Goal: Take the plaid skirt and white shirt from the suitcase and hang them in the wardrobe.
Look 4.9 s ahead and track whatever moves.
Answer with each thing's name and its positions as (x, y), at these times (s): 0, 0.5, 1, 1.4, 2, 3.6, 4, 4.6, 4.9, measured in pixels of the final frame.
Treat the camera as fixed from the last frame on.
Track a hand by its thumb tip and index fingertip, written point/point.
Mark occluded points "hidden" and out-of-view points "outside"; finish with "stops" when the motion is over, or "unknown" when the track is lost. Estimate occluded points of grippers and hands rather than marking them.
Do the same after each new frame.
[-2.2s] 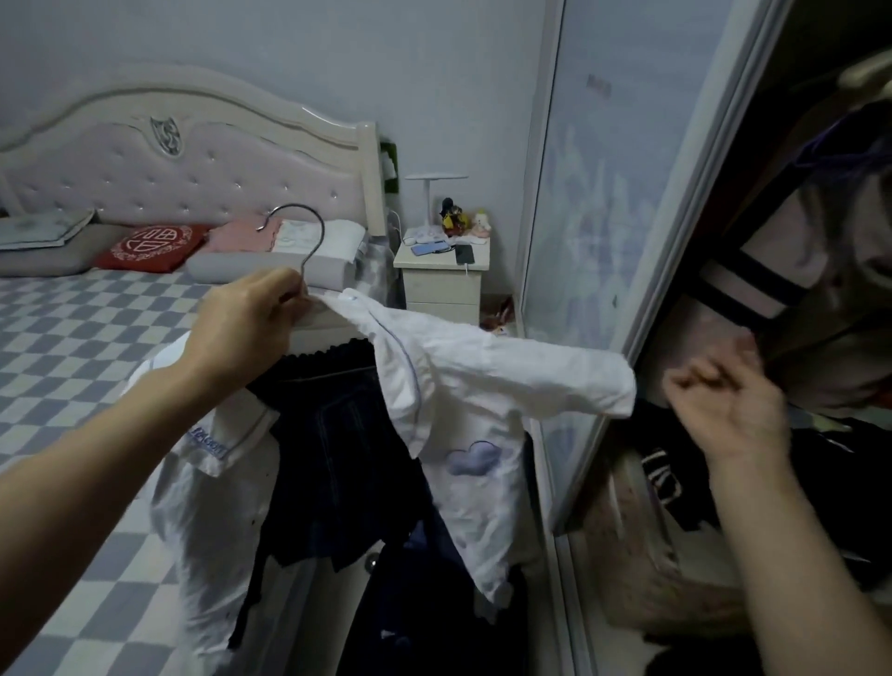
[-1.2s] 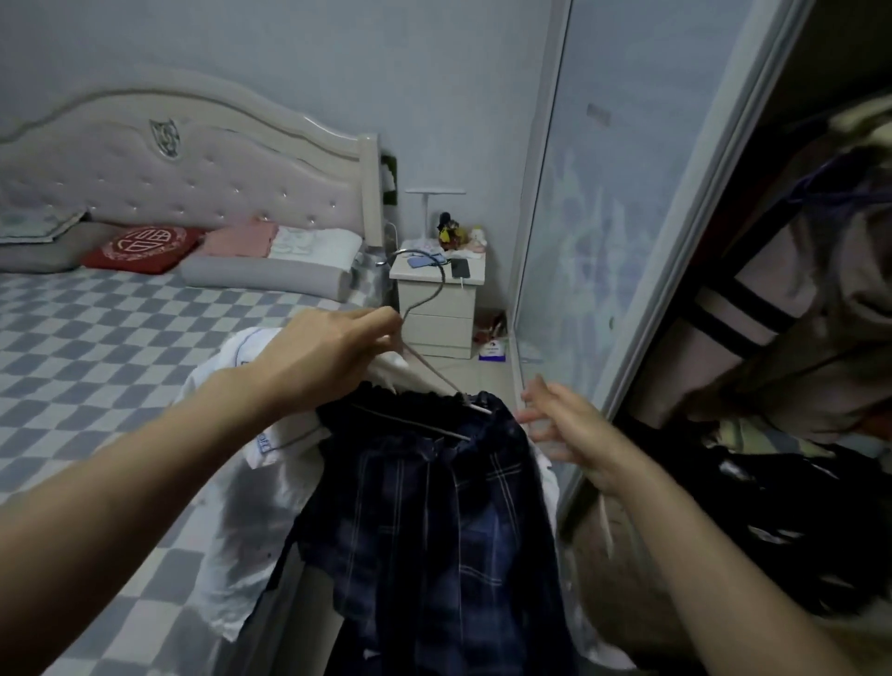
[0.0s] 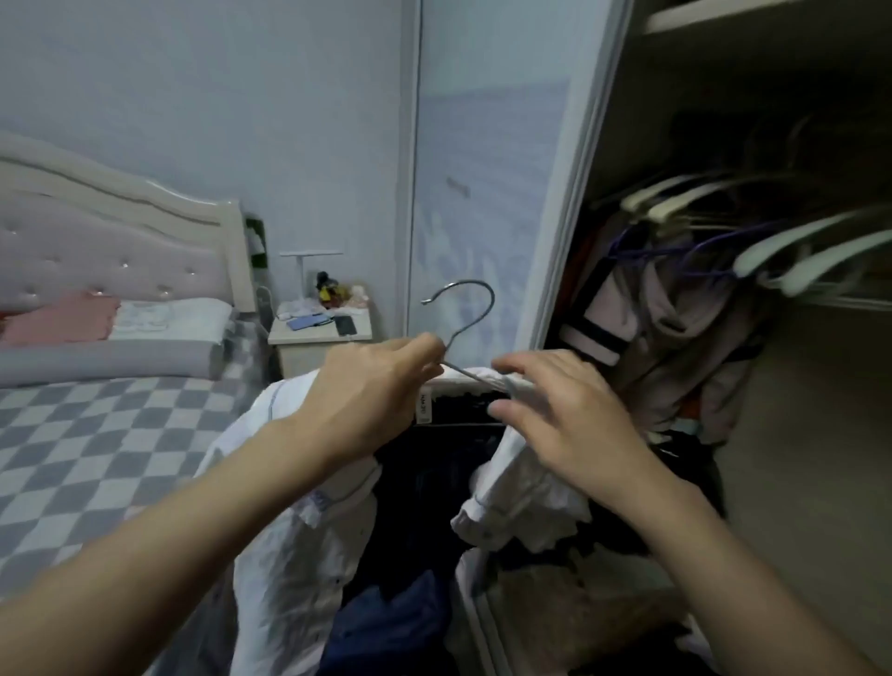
white sailor-collar shirt: (334, 509) (755, 606) (837, 627) (839, 505) outside outside outside outside outside
dark plaid skirt: (418, 495) (610, 550) (703, 554) (753, 496) outside outside outside outside outside
thin wire hanger: (443, 360) (648, 372) (747, 439) outside outside outside stops
left hand: (437, 366)/(427, 363) (528, 374)/(539, 360) (572, 345)/(576, 336) (683, 330)/(696, 316) (874, 469)/(876, 388) (880, 492)/(854, 493) unknown
right hand: (488, 397)/(489, 372) (627, 370)/(623, 380) (732, 422)/(727, 448) (889, 348)/(874, 373) outside outside unknown

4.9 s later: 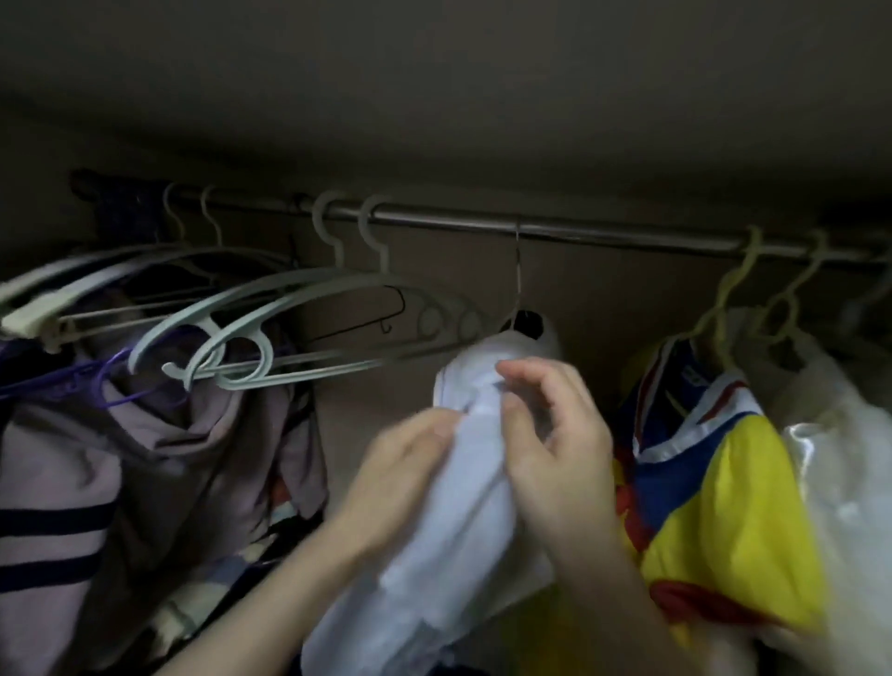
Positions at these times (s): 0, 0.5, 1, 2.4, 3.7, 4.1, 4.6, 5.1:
white sailor-collar shirt: (453, 509) (546, 513) (525, 499) (535, 481) (532, 473) (533, 475) (552, 502) (553, 501)
dark plaid skirt: (438, 550) (441, 526) (427, 486) (510, 351) stops
thin wire hanger: (519, 304) (531, 292) (545, 302) (574, 298) stops
left hand: (465, 423)/(486, 424) (597, 390)/(566, 344) (553, 370)/(560, 358) (519, 371)/(533, 373) (526, 363)/(526, 344) (524, 351)/(530, 325) (496, 480)/(506, 478) (490, 478)/(479, 481)
right hand: (506, 390)/(487, 370) (609, 465)/(640, 438) (512, 406)/(532, 409) (537, 372)/(542, 376) (536, 369)/(564, 339) (524, 373)/(542, 347) (535, 389)/(538, 365) (545, 395)/(539, 374)

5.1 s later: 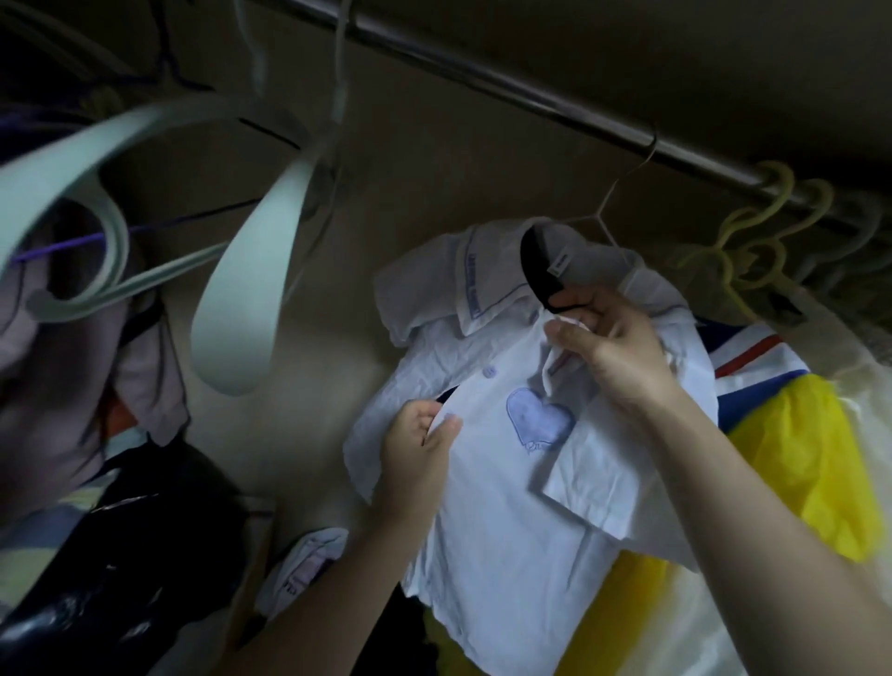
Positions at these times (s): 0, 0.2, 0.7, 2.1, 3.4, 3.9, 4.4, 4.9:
white sailor-collar shirt: (523, 432) (526, 430) (529, 424) (525, 439) (545, 444) (564, 486) (442, 422) (390, 396)
thin wire hanger: (598, 216) (598, 216) (598, 216) (598, 216) (598, 216) (611, 210) (532, 194) (499, 187)
left hand: (455, 411)/(449, 417) (446, 414)/(449, 420) (424, 430)/(423, 424) (413, 450)/(417, 459) (520, 321)/(538, 300) (684, 236)/(657, 242) (488, 261)/(493, 214) (293, 230)/(285, 224)
right hand: (545, 326)/(552, 303) (547, 321)/(554, 301) (440, 430)/(432, 426) (428, 444)/(422, 447) (608, 490)/(674, 444) (771, 562)/(771, 539) (551, 455)/(537, 442) (541, 253)/(537, 232)

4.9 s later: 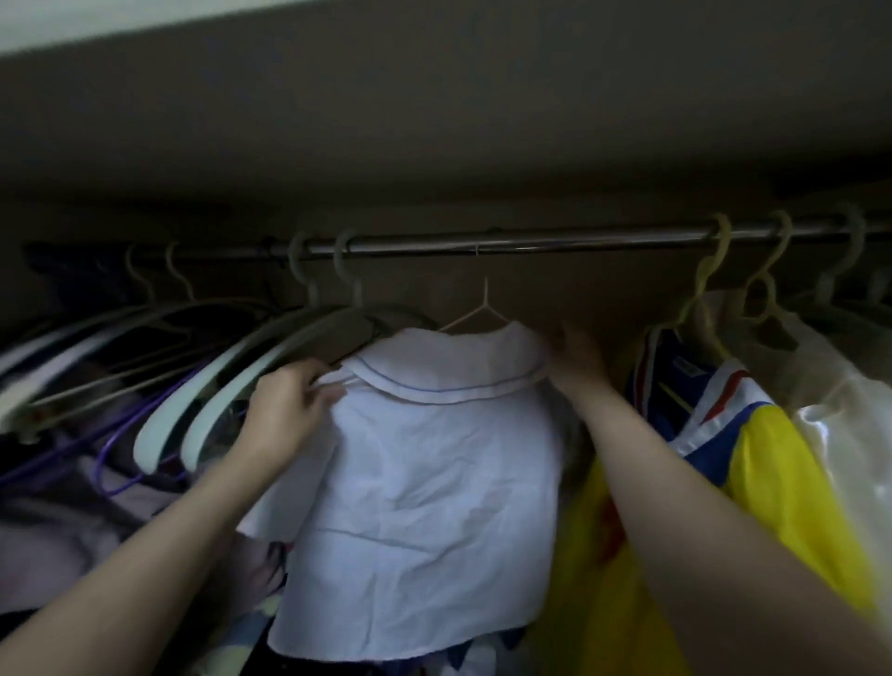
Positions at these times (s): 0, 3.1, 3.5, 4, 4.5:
white sailor-collar shirt: (425, 488) (466, 522) (605, 530) (577, 517) (606, 552)
dark plaid skirt: hidden (388, 582) (592, 369) (591, 360) (591, 360)
thin wire hanger: (486, 304) (483, 309) (633, 305) stops
left hand: (333, 382)/(330, 378) (432, 579)/(446, 601) (507, 521)/(519, 541) (683, 540)/(643, 450) outside
right hand: (539, 342)/(538, 324) (502, 398)/(501, 352) (651, 389)/(660, 336) (661, 428)/(691, 439) outside

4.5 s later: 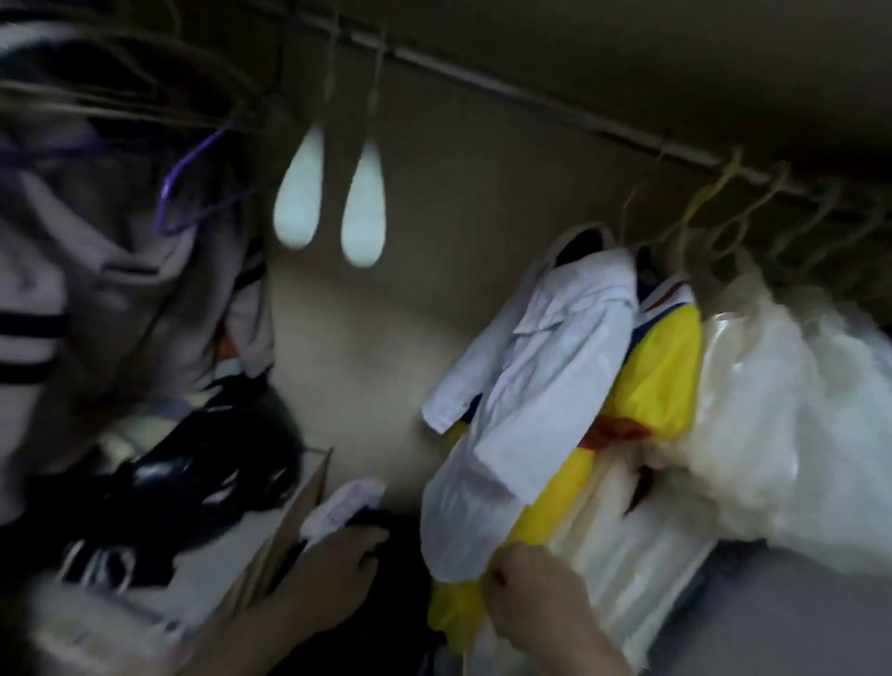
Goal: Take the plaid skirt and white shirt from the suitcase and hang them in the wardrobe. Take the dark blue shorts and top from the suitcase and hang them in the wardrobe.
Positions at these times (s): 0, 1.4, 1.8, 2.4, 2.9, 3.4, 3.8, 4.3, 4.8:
left hand: (368, 536)/(386, 525) outside outside outside unknown
right hand: (483, 554)/(496, 581) outside outside outside unknown

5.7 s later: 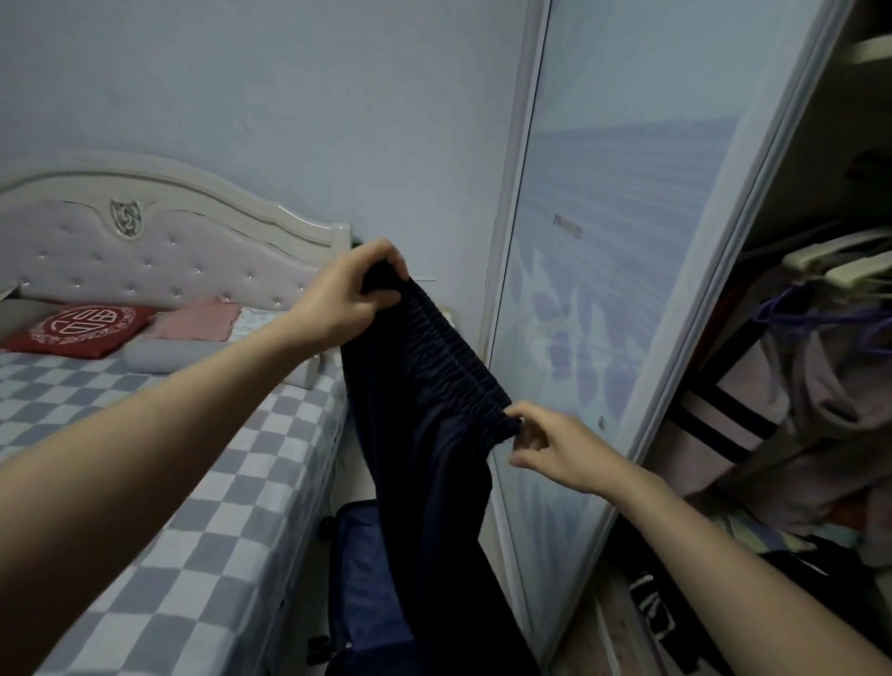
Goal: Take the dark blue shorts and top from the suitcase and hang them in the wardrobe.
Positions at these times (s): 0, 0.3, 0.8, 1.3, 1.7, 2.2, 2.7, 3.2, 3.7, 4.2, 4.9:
dark blue shorts: (425, 467) (491, 483) (465, 501) (459, 454) (456, 456) (472, 466) (463, 474) (475, 458) (519, 438) (562, 449) (569, 514)
left hand: (394, 297)/(407, 278) (395, 337)/(391, 328) (371, 378)/(372, 375) (381, 317)/(397, 309) (440, 305)/(455, 285) (381, 335)/(406, 310) (426, 326)/(452, 310) (442, 330)/(445, 341) (455, 489)/(475, 519) (463, 452)/(479, 478) (493, 403)/(484, 416)
right hand: (501, 459)/(498, 428) (574, 362)/(586, 359) (584, 402)/(598, 393) (564, 330)/(548, 276) (481, 320)/(469, 295) (580, 360)/(557, 327) (522, 355)/(511, 328) (510, 302)/(507, 294) (554, 277)/(556, 278) (671, 256)/(673, 250) (865, 462)/(884, 441)

